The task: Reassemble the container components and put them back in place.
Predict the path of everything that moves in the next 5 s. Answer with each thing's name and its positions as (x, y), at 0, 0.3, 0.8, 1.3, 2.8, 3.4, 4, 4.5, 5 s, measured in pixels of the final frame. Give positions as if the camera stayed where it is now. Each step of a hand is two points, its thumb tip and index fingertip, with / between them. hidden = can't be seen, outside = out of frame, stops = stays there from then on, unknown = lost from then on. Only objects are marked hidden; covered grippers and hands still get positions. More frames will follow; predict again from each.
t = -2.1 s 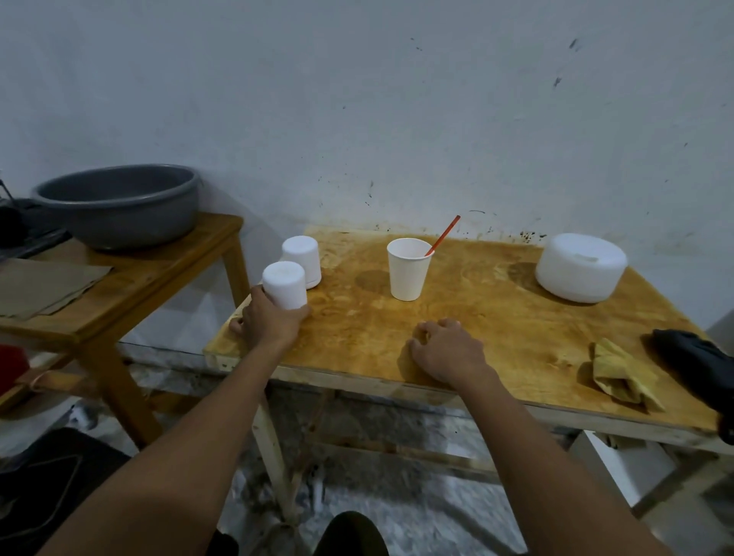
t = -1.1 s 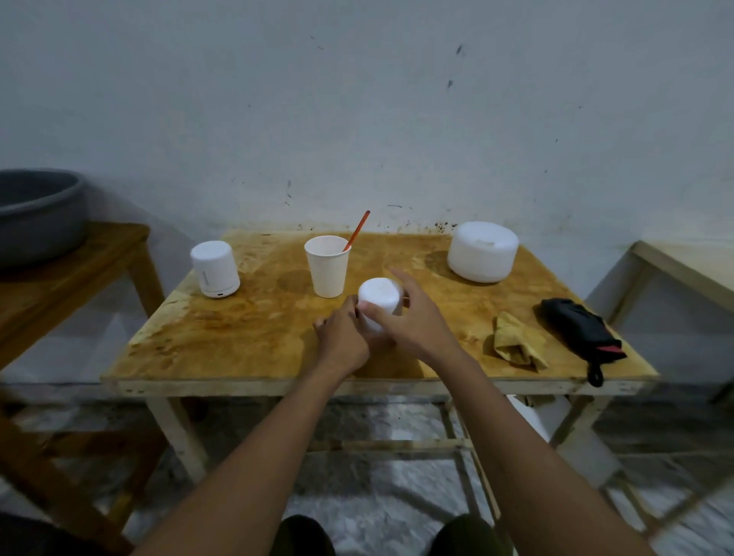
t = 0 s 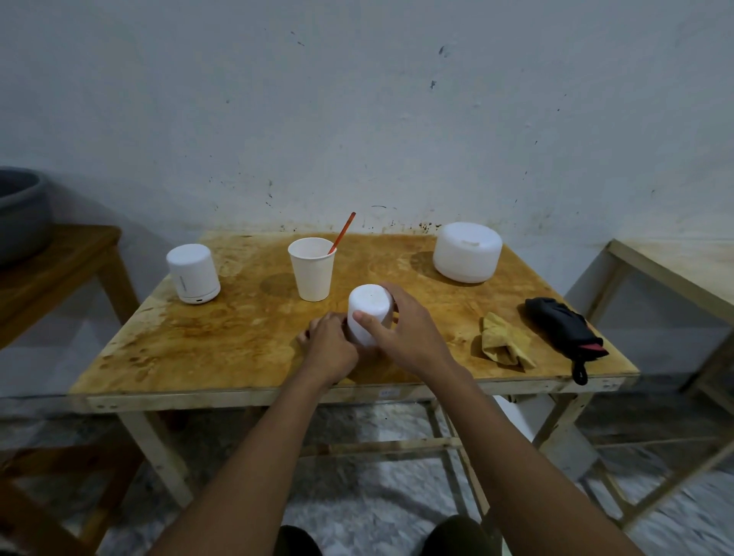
small white cylindrical container shell: (369, 312) (369, 307) (430, 294) (423, 305) stops
white round lid with stem: hidden hidden (368, 330) (368, 329) (561, 431) (624, 530) (588, 554) (595, 544) (596, 548)
left hand: (359, 338)/(350, 314) (365, 339)/(349, 320) (384, 343)/(359, 315) (384, 341)/(359, 314) (560, 461)/(564, 411) (595, 527)/(578, 498) (508, 540)/(509, 534) (506, 537)/(513, 532) (507, 537)/(512, 529)
right hand: (355, 311)/(379, 281) (359, 303)/(378, 274) (421, 278)/(441, 270) (419, 298)/(439, 280) (586, 425)/(559, 424) (646, 535)/(634, 524) outside/(597, 550) outside/(604, 542) outside/(608, 547)

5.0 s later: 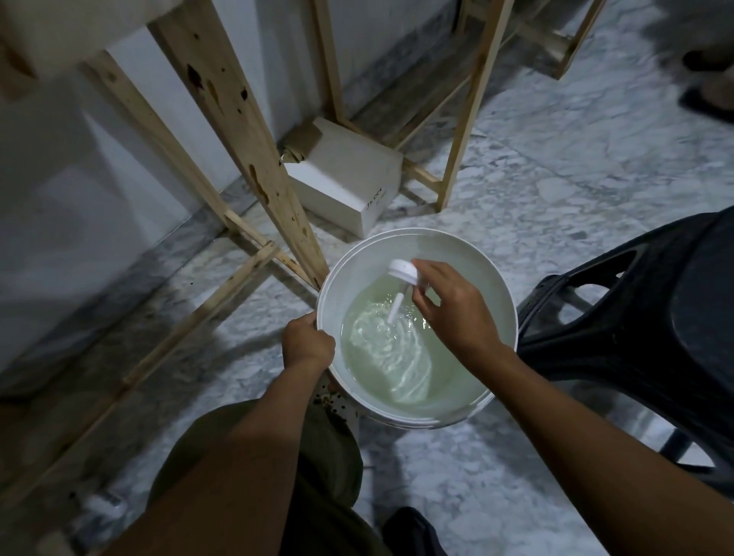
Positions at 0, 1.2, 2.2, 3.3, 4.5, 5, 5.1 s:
white round lid with stem: (403, 274) (391, 301) (339, 270) hidden hidden hidden hidden
left hand: (320, 334)/(327, 317) (321, 335)/(329, 317) (363, 312)/(319, 249) unknown
right hand: (417, 289)/(412, 264) (407, 314)/(400, 292) (361, 266)/(358, 267) unknown

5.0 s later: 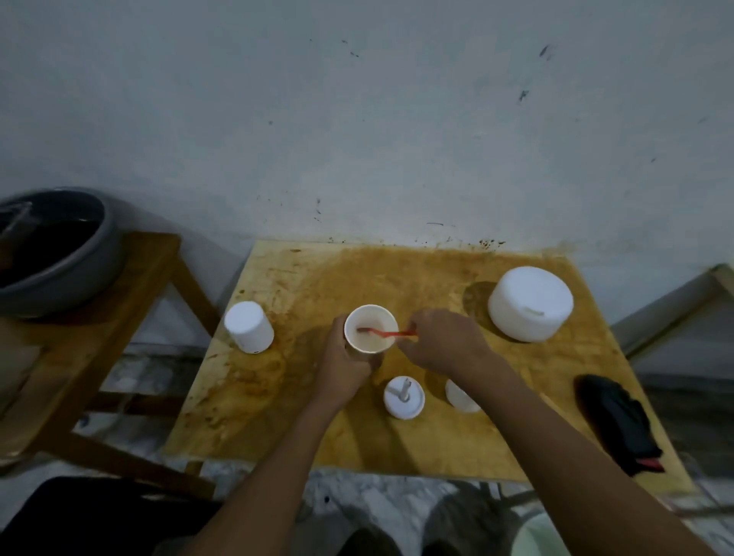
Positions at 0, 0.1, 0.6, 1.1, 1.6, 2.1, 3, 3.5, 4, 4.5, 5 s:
white paper cup: (370, 330) (369, 331) (364, 340) (375, 363) (376, 371) (379, 375) (380, 372) (353, 337) (350, 343) stops
orange-red toothbrush: (391, 334) (399, 338) (408, 364) (445, 358) (451, 363) (453, 364) (453, 369) (458, 393) (446, 397) (439, 403) (440, 414)
left hand: (385, 355)/(363, 317) (382, 357)/(359, 319) (378, 364)/(353, 323) (367, 392)/(366, 343) (361, 403)/(371, 353) (356, 399)/(375, 354) (365, 397)/(371, 352) (376, 356)/(339, 326) (374, 394)/(330, 367) (416, 410)/(392, 382) (415, 413)/(390, 382)
right hand: (398, 333)/(412, 335) (406, 336)/(414, 339) (427, 368)/(429, 370) (465, 371)/(460, 381) (472, 375)/(465, 386) (473, 375)/(466, 384) (474, 381)/(467, 392) (477, 401)/(472, 416) (468, 409)/(464, 398) (456, 408)/(448, 400) (458, 432)/(453, 420)

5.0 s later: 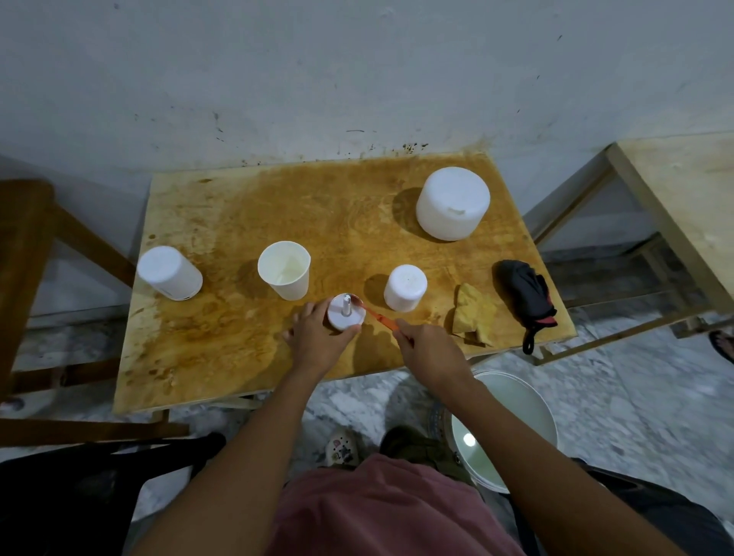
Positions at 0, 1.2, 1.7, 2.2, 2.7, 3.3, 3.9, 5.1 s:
orange-red toothbrush: (381, 318) (383, 328) (373, 323) (373, 326) (375, 321) (373, 321) (365, 326) (363, 332)
right hand: (396, 328)/(391, 320) (402, 332)/(394, 321) (390, 334)/(384, 349) (389, 336)/(407, 364) (396, 336)/(410, 369) (394, 336)/(383, 348) (380, 340)/(377, 373) (377, 353)/(373, 374)

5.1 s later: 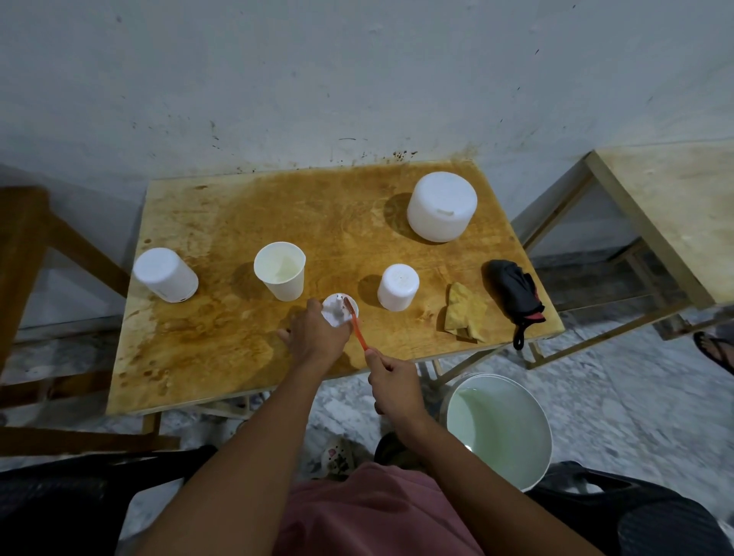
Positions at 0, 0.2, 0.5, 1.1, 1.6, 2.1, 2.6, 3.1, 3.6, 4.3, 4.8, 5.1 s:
white round lid with stem: (339, 310) (339, 310) (342, 311) (346, 312) (347, 315) stops
orange-red toothbrush: (358, 329) (359, 327) (370, 321) (377, 318) (381, 317) (379, 321) (379, 320) (380, 332) (384, 321) (387, 321) (377, 332) (375, 327)
left hand: (352, 316)/(323, 311) (352, 317)/(326, 311) (356, 320)/(331, 307) (363, 322)/(333, 286) (355, 330)/(339, 296) (363, 327)/(338, 299) (360, 331)/(343, 298) (361, 333)/(350, 297) (361, 333)/(344, 303) (361, 332)/(347, 297) stops
right hand: (372, 348)/(368, 370) (374, 343)/(369, 371) (381, 326)/(378, 331) (397, 326)/(391, 339) (403, 325)/(392, 332) (398, 330)/(412, 358) (399, 332)/(415, 362) (398, 344)/(416, 371) (405, 333)/(396, 325) (403, 333)/(392, 324) (396, 348)/(395, 382) (395, 347)/(380, 355)

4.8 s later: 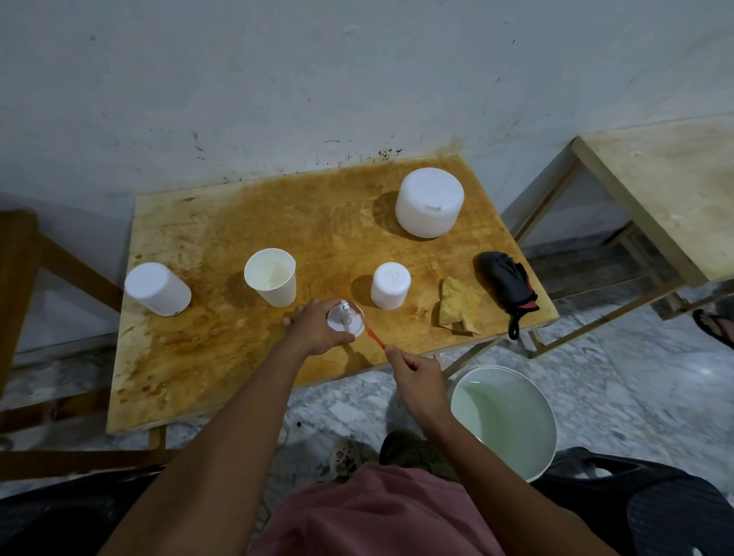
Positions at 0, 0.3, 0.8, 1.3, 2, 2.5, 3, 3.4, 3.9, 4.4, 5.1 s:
orange-red toothbrush: (370, 331) (368, 327) (369, 326) (365, 333) (371, 333) (368, 332) (372, 329) (371, 328) (372, 324) (378, 325) (295, 273)
right hand: (390, 347)/(391, 381) (389, 345)/(375, 354) (387, 350)/(381, 331) (388, 356)/(382, 337) (390, 344)/(405, 377) (388, 344)/(396, 378) (391, 344)/(380, 349) (391, 346)/(386, 327) (390, 339)/(384, 321) (396, 331)/(388, 341) (304, 270)/(311, 267)

